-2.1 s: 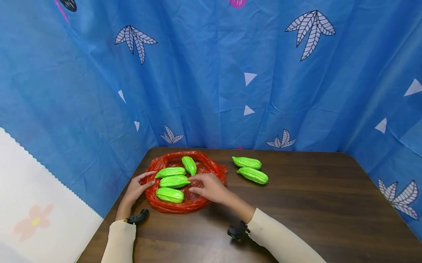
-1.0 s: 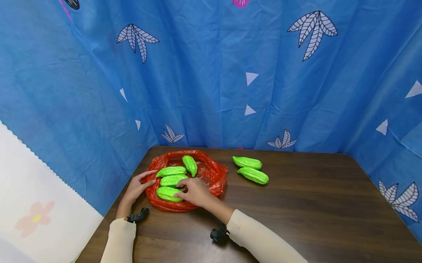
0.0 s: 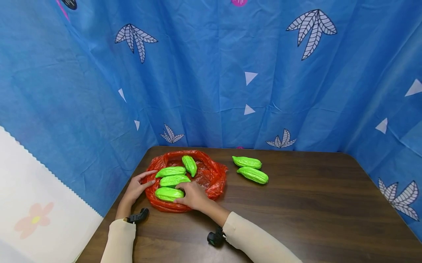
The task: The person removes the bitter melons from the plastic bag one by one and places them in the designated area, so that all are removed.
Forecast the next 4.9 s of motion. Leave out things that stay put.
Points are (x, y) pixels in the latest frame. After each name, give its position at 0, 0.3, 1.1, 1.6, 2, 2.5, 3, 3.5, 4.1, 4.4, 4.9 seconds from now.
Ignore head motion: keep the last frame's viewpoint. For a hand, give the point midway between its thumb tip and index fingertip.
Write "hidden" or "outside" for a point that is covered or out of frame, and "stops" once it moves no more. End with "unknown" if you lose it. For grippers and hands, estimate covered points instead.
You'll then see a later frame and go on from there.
green bitter melon: (170, 194) (169, 195) (173, 192) (179, 190) (185, 188) (192, 187) (203, 184) (217, 178) (231, 170) (239, 165) (249, 160)
right hand: (172, 197) (172, 197) (176, 194) (183, 192) (190, 190) (198, 189) (210, 187) (224, 182) (238, 174) (246, 169) (256, 165)

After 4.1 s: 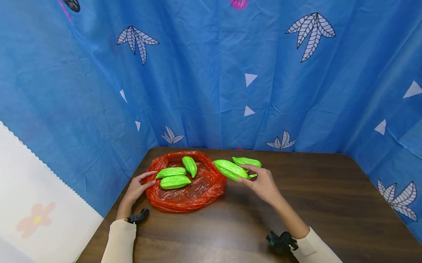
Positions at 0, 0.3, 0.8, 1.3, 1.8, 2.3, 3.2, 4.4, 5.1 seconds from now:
green bitter melon: (231, 170) (239, 166) (249, 161) (258, 159) (266, 158) (269, 160) (271, 163) stops
right hand: (238, 175) (246, 170) (256, 165) (265, 163) (273, 163) (277, 164) (279, 167) stops

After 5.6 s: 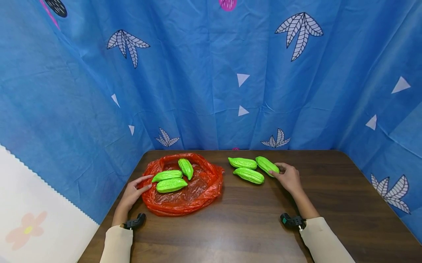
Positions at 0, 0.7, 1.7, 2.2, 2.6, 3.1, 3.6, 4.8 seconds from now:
right hand: (274, 168) (274, 168) (284, 156) (280, 155) (276, 155) (269, 158) (266, 160) (262, 161)

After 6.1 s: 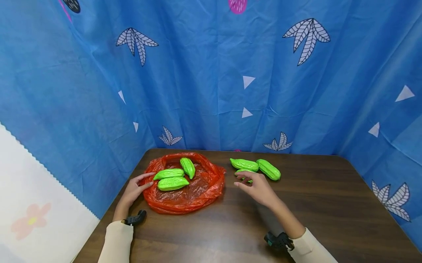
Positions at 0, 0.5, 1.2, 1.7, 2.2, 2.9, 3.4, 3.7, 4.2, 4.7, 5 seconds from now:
right hand: (234, 181) (227, 188) (208, 190) (194, 188) (185, 183) (178, 184) (176, 184) (176, 183) (176, 184) (179, 183) (181, 181)

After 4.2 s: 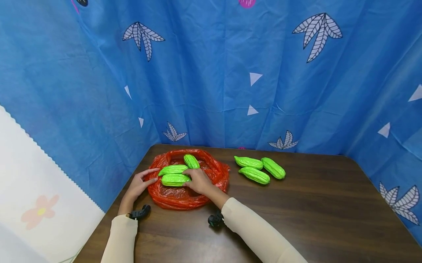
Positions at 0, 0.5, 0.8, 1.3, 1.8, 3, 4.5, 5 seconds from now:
green bitter melon: (176, 180) (178, 178) (181, 177) (186, 177) (192, 178) (213, 185) (241, 191) (248, 191)
right hand: (180, 180) (183, 179) (186, 177) (192, 177) (199, 178) (221, 187) (249, 193) (256, 194)

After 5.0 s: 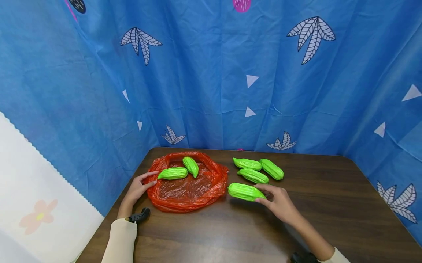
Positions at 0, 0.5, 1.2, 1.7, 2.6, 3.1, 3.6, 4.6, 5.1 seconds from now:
green bitter melon: (246, 193) (250, 191) (254, 191) (254, 192) (255, 193) stops
right hand: (254, 195) (258, 194) (262, 194) (263, 195) (264, 195) (264, 194) (266, 193) (267, 193) (271, 189)

